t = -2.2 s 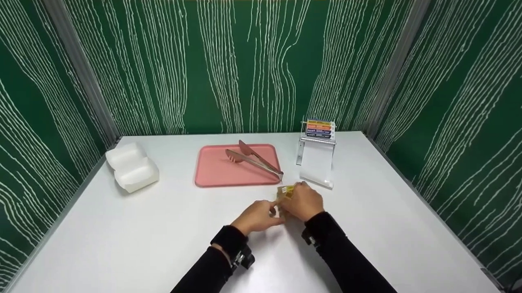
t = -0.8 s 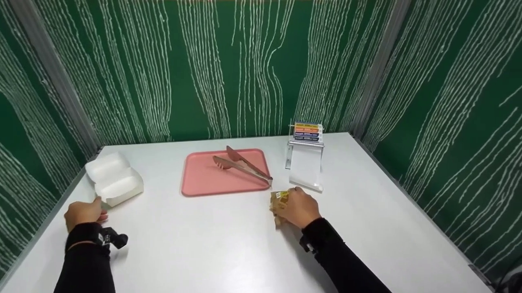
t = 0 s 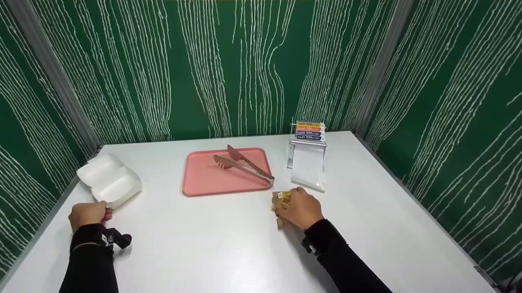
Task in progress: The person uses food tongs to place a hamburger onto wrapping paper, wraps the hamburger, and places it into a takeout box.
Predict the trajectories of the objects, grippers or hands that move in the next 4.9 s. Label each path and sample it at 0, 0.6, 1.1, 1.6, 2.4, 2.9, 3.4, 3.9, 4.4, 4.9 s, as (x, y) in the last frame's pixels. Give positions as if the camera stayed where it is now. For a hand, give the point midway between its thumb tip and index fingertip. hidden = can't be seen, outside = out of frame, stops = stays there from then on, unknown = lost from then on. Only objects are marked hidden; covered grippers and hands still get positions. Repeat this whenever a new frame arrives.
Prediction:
white and green clamshell takeout box: (109, 181) (126, 178) (170, 180) (221, 200) (239, 213) stops
hamburger wrapped in brown paper: (282, 206) (282, 207) (282, 206) (281, 207) (282, 206) (282, 207) (287, 200) (293, 200) (294, 203) (286, 197)
left hand: (119, 207) (125, 206) (165, 207) (210, 227) (232, 239) (261, 201) (310, 201) (308, 199) (305, 199) (295, 193)
right hand: (294, 203) (294, 203) (295, 203) (294, 203) (295, 203) (294, 203) (302, 201) (306, 200) (305, 201) (296, 192)

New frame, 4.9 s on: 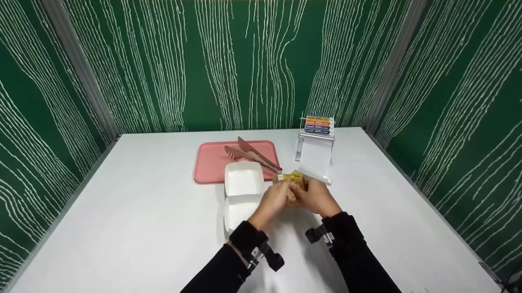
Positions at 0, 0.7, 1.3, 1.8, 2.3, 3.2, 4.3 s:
hamburger wrapped in brown paper: (292, 186) (252, 197) (244, 210) (247, 212) (249, 213) (253, 213) (254, 215)
left hand: (301, 182) (258, 192) (251, 201) (260, 199) (256, 206) (248, 224) (245, 217)
right hand: (302, 182) (266, 191) (259, 203) (261, 200) (260, 204) (270, 212) (270, 214)

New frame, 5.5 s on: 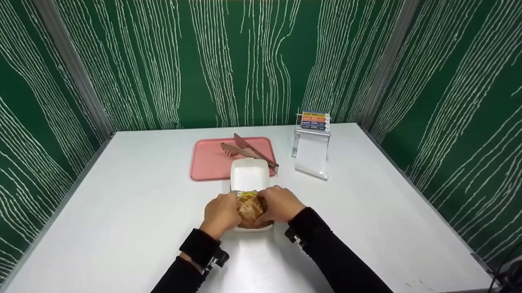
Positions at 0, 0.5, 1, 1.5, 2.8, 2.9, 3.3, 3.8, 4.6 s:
right hand: (268, 212) (268, 210) (268, 212) (269, 210) (281, 204) (281, 204) (282, 209) (280, 212) (278, 215)

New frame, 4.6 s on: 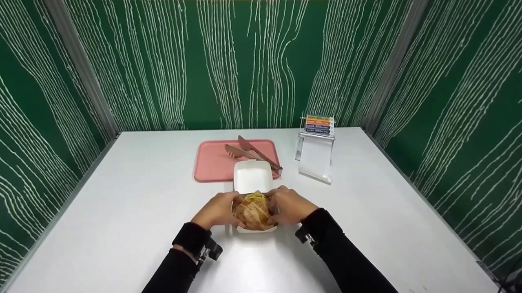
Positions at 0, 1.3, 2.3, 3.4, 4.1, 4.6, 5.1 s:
left hand: (253, 213) (256, 213) (254, 216) (254, 219) (249, 189) (246, 173) (243, 171)
right hand: (281, 218) (282, 220) (285, 223) (279, 222) (284, 183) (281, 174) (279, 166)

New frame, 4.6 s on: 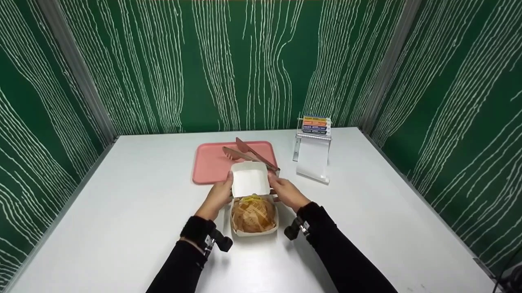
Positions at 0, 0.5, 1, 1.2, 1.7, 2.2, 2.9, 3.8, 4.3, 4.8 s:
hamburger wrapped in brown paper: (254, 214) (250, 207) (248, 204) (248, 204) (249, 204) (246, 207) hidden hidden hidden hidden
left hand: (243, 175) (241, 173) (232, 166) (240, 173) (245, 196) (243, 194) (244, 197) stops
right hand: (278, 175) (276, 168) (278, 167) (273, 175) (275, 192) (273, 190) (267, 196) (269, 198) (269, 201) (270, 195)

